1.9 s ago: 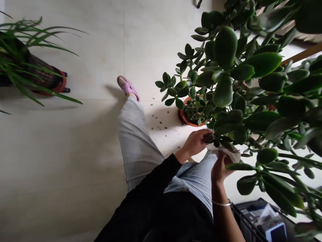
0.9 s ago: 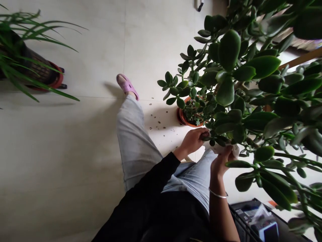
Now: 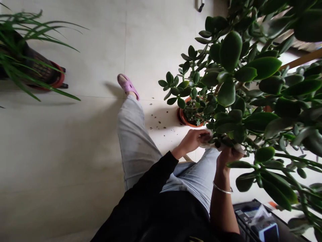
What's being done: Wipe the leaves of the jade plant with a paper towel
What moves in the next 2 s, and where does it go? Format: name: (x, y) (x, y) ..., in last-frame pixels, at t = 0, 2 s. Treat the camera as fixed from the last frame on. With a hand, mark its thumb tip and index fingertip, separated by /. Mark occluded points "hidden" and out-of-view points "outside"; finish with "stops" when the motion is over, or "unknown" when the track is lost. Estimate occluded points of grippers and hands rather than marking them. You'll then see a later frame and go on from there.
white paper towel: (217, 145) (207, 136)
left hand: (212, 137)/(211, 140) (195, 124)/(196, 117)

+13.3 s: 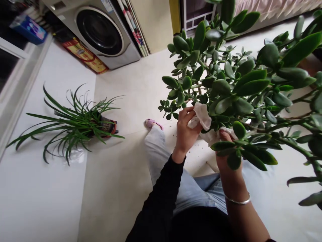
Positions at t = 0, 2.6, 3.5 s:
left hand: (207, 118)/(202, 113) (205, 116)/(205, 117) (197, 120)/(202, 122)
right hand: (218, 135)/(215, 132) (229, 131)/(231, 124) (218, 129)/(231, 122)

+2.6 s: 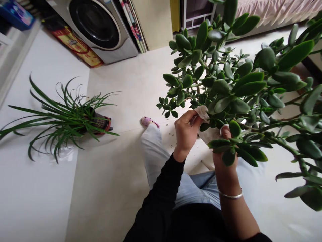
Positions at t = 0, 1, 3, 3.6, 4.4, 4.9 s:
left hand: (203, 115)/(203, 116) (195, 119)/(200, 121) (189, 116)/(192, 119) (189, 118)/(192, 121) (189, 118)/(193, 120) (192, 119)/(195, 122)
right hand: (224, 130)/(226, 124) (214, 128)/(227, 122) (225, 134)/(222, 126) (223, 122)/(222, 118) (220, 118)/(224, 118) unknown

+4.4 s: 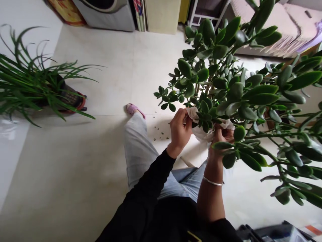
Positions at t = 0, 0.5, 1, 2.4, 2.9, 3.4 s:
left hand: (190, 115)/(193, 118) (193, 116)/(195, 119) (194, 119)/(198, 123) (205, 120)/(203, 120) (204, 125)/(202, 127) (205, 123)/(205, 123)

